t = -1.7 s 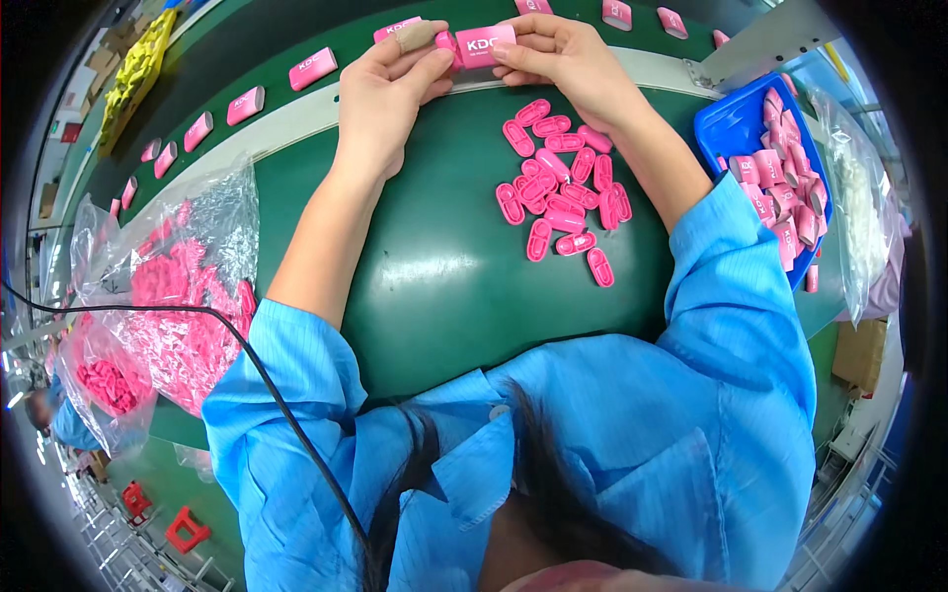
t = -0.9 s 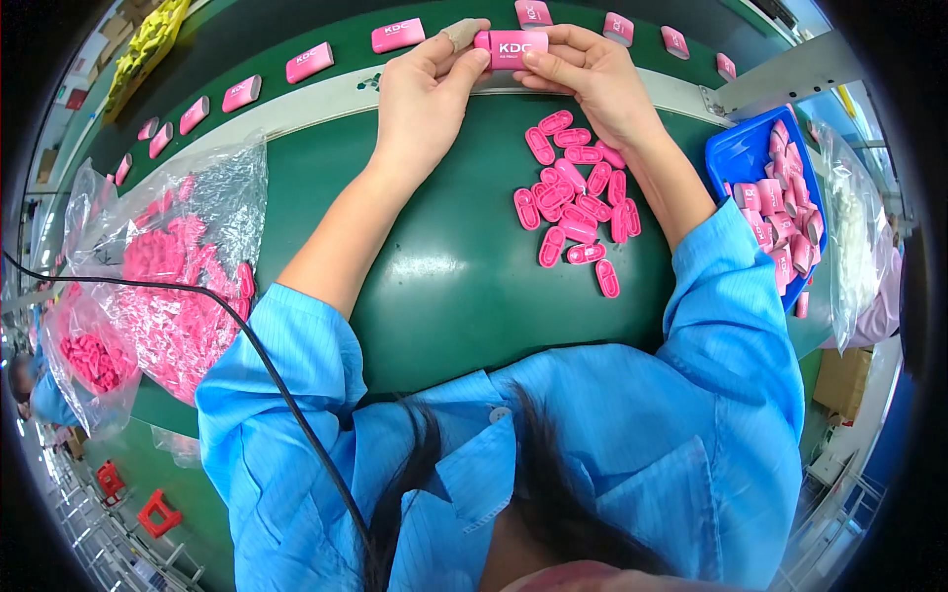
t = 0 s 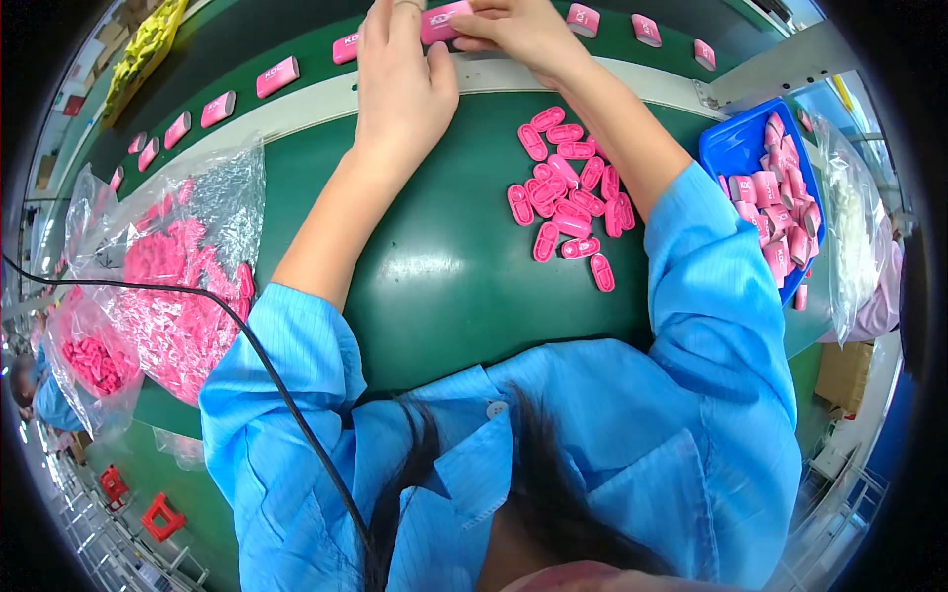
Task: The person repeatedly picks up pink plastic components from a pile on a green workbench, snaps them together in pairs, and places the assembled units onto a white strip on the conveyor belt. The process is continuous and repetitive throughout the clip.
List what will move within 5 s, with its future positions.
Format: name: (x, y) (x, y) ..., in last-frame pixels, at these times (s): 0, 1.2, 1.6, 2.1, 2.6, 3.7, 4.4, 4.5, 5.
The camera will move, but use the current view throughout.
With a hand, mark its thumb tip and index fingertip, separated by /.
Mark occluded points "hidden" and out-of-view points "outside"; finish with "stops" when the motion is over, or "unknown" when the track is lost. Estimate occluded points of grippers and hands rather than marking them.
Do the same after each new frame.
pink KDC shell: (446, 21) (314, 56) stops
pink KDC shell: hidden (522, 58) (523, 59) (463, 33) (397, 38) stops
pink KDC shell: (582, 21) (582, 21) (582, 21) (537, 19) (502, 20) (505, 52) (472, 29) stops
pink KDC shell: (646, 30) (646, 30) (646, 30) (646, 30) hidden hidden (515, 5) (522, 19) (526, 55)
pink oval end cap: (532, 142) (472, 52) (482, 54) hidden hidden hidden hidden hidden hidden
pink oval end cap: (547, 118) (547, 118) (547, 118) (547, 118) (543, 124) (476, 50) hidden hidden hidden
pink oval end cap: (564, 133) (564, 133) (564, 133) (564, 133) (564, 133) (564, 133) (591, 135) (576, 131) (506, 63)
left hand: (445, 32)/outside (475, 57)/(469, 36) (488, 59)/(482, 35) (443, 43)/(427, 2) (525, 119)/(546, 111) (482, 70)/(466, 39) (574, 142)/(571, 126) (565, 133)/(565, 116) (491, 63)/(493, 51)
right hand: (453, 24)/(446, 20) (514, 62)/(505, 50) (526, 58)/(518, 40) (463, 38)/(463, 36) (499, 10)/(515, 3) (516, 57)/(511, 43) (507, 11)/outside (517, 12)/outside (527, 54)/(519, 44)

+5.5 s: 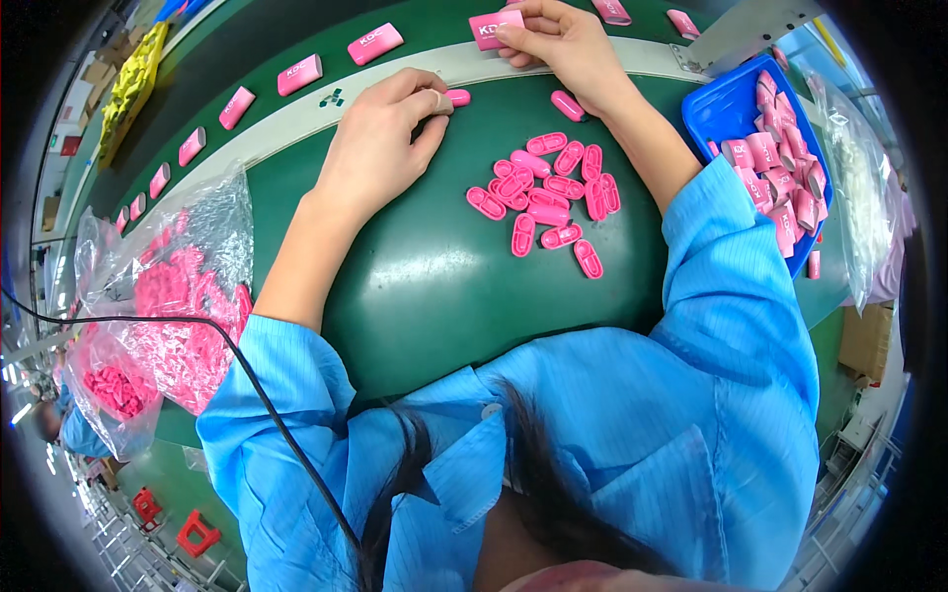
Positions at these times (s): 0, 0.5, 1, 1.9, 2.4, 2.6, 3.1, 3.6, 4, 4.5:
pink KDC shell: (496, 30) (462, 25) (473, 22) (449, 46) (401, 30) (381, 26) hidden hidden hidden hidden
pink KDC shell: hidden hidden hidden hidden hidden hidden (464, 11) (467, 41) (457, 39) (410, 28)
pink KDC shell: (610, 10) (610, 10) (610, 10) (610, 10) (610, 10) (610, 10) (610, 10) (610, 10) (610, 10) (452, 15)
pink oval end cap: (455, 98) (445, 98) (439, 89) (422, 50) hidden hidden hidden hidden hidden hidden
pink oval end cap: (567, 105) (567, 105) (567, 105) (567, 105) (567, 105) (567, 105) (493, 90) (429, 44) (425, 45) hidden
left hand: (440, 117)/(452, 99) (440, 112)/(441, 86) (432, 91)/(442, 70) (422, 58)/(426, 47) (385, 55)/(369, 31) (395, 60)/(403, 38) (483, 103)/(487, 73) (428, 52)/(428, 38) (438, 67)/(420, 55) (519, 122)/(510, 97)
right hand: (500, 34)/(495, 24) (462, 27)/(458, 22) (475, 23)/(466, 18) (466, 48)/(455, 31) (411, 34)/(410, 29) (387, 1)/outside (460, 6)/(460, 1) (463, 44)/(453, 28) (455, 47)/(447, 32) outside

